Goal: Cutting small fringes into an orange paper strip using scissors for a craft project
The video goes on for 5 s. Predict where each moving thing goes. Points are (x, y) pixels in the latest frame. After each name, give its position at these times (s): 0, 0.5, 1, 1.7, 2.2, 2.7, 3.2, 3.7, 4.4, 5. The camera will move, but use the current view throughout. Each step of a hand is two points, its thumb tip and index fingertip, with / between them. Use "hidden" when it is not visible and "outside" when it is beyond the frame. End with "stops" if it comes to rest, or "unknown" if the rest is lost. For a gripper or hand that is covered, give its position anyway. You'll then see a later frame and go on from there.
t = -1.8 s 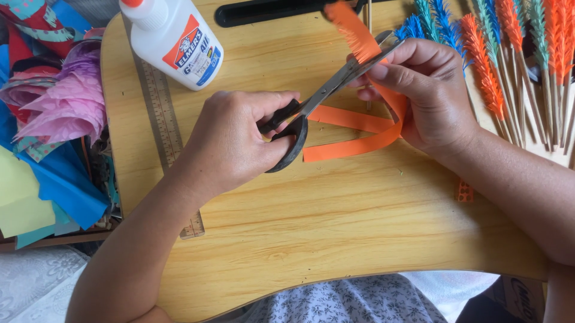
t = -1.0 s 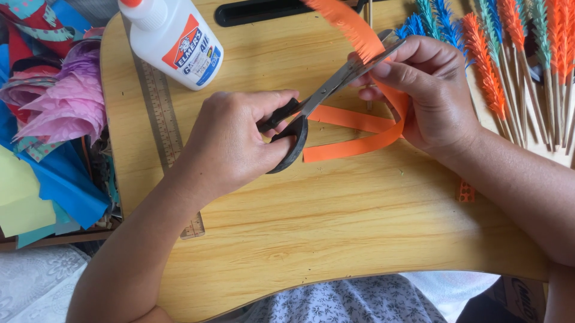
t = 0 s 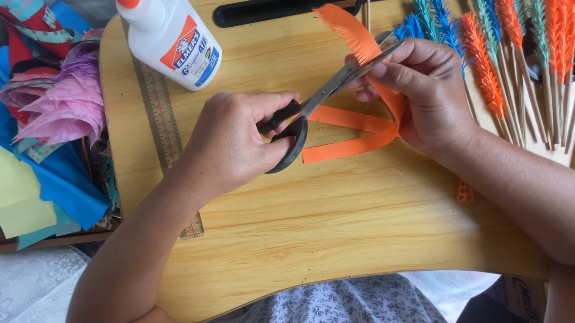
left hand: (293, 133)/(303, 109) (294, 133)/(295, 132) (292, 131)/(288, 132) (297, 133)/(306, 95) (299, 133)/(308, 99) (302, 129)/(306, 99) (299, 132)/(305, 99) (296, 135)/(300, 95) (302, 130)/(304, 118) (299, 128)/(304, 98)

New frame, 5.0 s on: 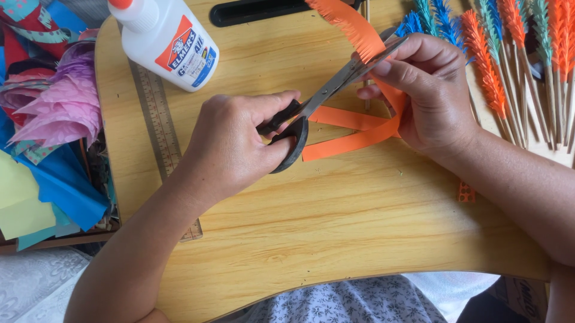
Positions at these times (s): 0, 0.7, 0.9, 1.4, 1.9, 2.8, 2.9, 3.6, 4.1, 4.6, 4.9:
left hand: (297, 129)/(302, 98) (295, 133)/(302, 107) (299, 130)/(303, 112) (293, 132)/(297, 93) (294, 133)/(297, 95) (291, 133)/(299, 106) (292, 134)/(300, 118) (288, 129)/(293, 94) (287, 130)/(294, 96) (289, 129)/(295, 96) (291, 133)/(299, 100)

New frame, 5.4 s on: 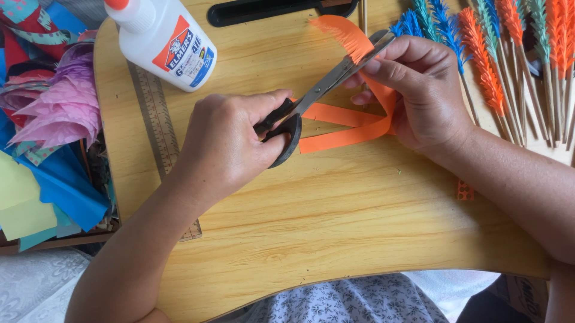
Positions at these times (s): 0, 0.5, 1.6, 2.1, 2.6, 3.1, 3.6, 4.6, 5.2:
black-handled scissors: (312, 96) (311, 95) (313, 97) (312, 96) (309, 95) (311, 96) (311, 95) (312, 98) (293, 112)
fringed orange paper strip: (382, 91) (382, 90) (382, 91) (381, 90) (381, 90) (380, 91) (379, 90) (385, 90) (409, 76)
left hand: (286, 130)/(292, 96) (287, 130)/(291, 93) (291, 132)/(300, 103) (290, 130)/(295, 97) (286, 128)/(291, 93) (286, 131)/(292, 99) (289, 128)/(293, 97) (294, 132)/(300, 115) (263, 151)/(270, 109)
right hand: (365, 64)/(376, 69) (366, 65)/(378, 69) (367, 65)/(378, 70) (367, 63)/(377, 69) (366, 64)/(376, 69) (365, 64)/(379, 71) (365, 64)/(379, 71) (368, 62)/(380, 70) (394, 53)/(404, 52)

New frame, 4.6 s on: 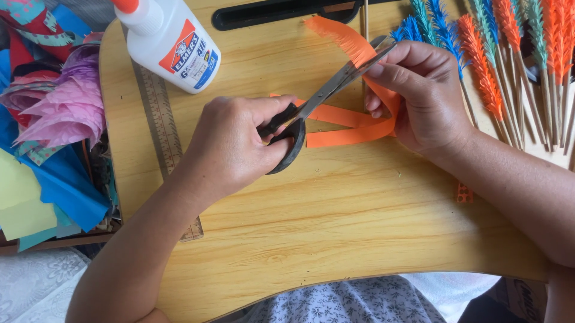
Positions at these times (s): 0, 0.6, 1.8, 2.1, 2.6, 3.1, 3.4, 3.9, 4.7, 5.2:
black-handled scissors: (314, 101) (295, 114) (309, 152) (316, 159) (323, 150) stops
fringed orange paper strip: (386, 94) (410, 80) (388, 74) (366, 94) (366, 110) (351, 107) (347, 107) (363, 69) (351, 91) (396, 98)
left hand: (296, 134)/(302, 118) (266, 153)/(273, 112) (263, 141)/(283, 148) (284, 144)/(294, 154) (321, 124)/(322, 109) (298, 104)/(296, 109) (292, 101)/(298, 104) (302, 104)/(298, 104) (311, 118)/(309, 124) (310, 122)/(312, 101)
right hand: (369, 66)/(381, 74) (395, 58)/(405, 57) (386, 76)/(385, 78) (361, 85)/(364, 82) (370, 115)/(367, 111) (355, 108)/(352, 98) (347, 117)/(334, 64) (379, 59)/(386, 58) (328, 135)/(321, 89) (343, 109)/(349, 97)

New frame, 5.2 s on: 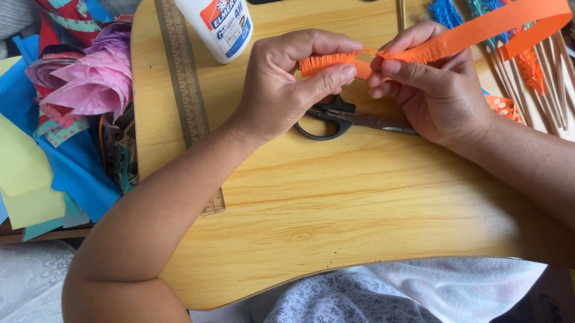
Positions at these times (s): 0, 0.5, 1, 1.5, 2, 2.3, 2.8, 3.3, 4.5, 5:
fringed orange paper strip: (449, 42) (463, 67) (462, 64) (463, 66) (462, 70) (463, 74) (469, 57) (469, 65) stops
left hand: (355, 71)/(358, 48) (360, 78)/(365, 53) (356, 76)/(363, 59) (360, 78)/(361, 65) (360, 86)/(366, 59) (362, 84)/(359, 74) (355, 71)/(360, 46) (358, 74)/(363, 60) (360, 82)/(365, 46) (360, 72)/(358, 68)
right hand: (384, 67)/(391, 55) (375, 80)/(381, 64) (375, 79)/(384, 58) (374, 81)/(380, 67) (363, 97)/(374, 68) (360, 97)/(373, 76) (376, 71)/(386, 58) (372, 74)/(378, 66) (371, 77)/(379, 64) (365, 85)/(375, 62)

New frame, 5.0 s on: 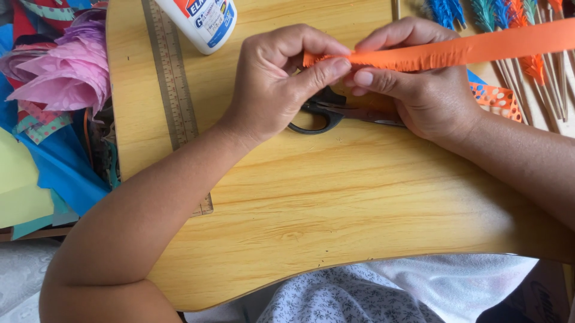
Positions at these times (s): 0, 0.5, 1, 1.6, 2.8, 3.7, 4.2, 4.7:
fringed orange paper strip: (470, 50) (456, 49) (452, 52) (444, 49) (444, 44) (434, 48) (424, 55) (418, 59)
left hand: (349, 62)/(347, 58) (333, 45)/(331, 40) (346, 63)/(346, 52) (337, 54)/(337, 44) (333, 52)/(336, 38) (319, 37)/(321, 29) (357, 75)/(343, 42) (348, 73)/(337, 73)
right hand: (356, 76)/(367, 51) (365, 66)/(383, 39) (362, 68)/(369, 59) (360, 68)/(385, 18) (368, 55)/(375, 38) (365, 57)/(377, 40) (363, 60)/(371, 52) (354, 78)/(364, 59)

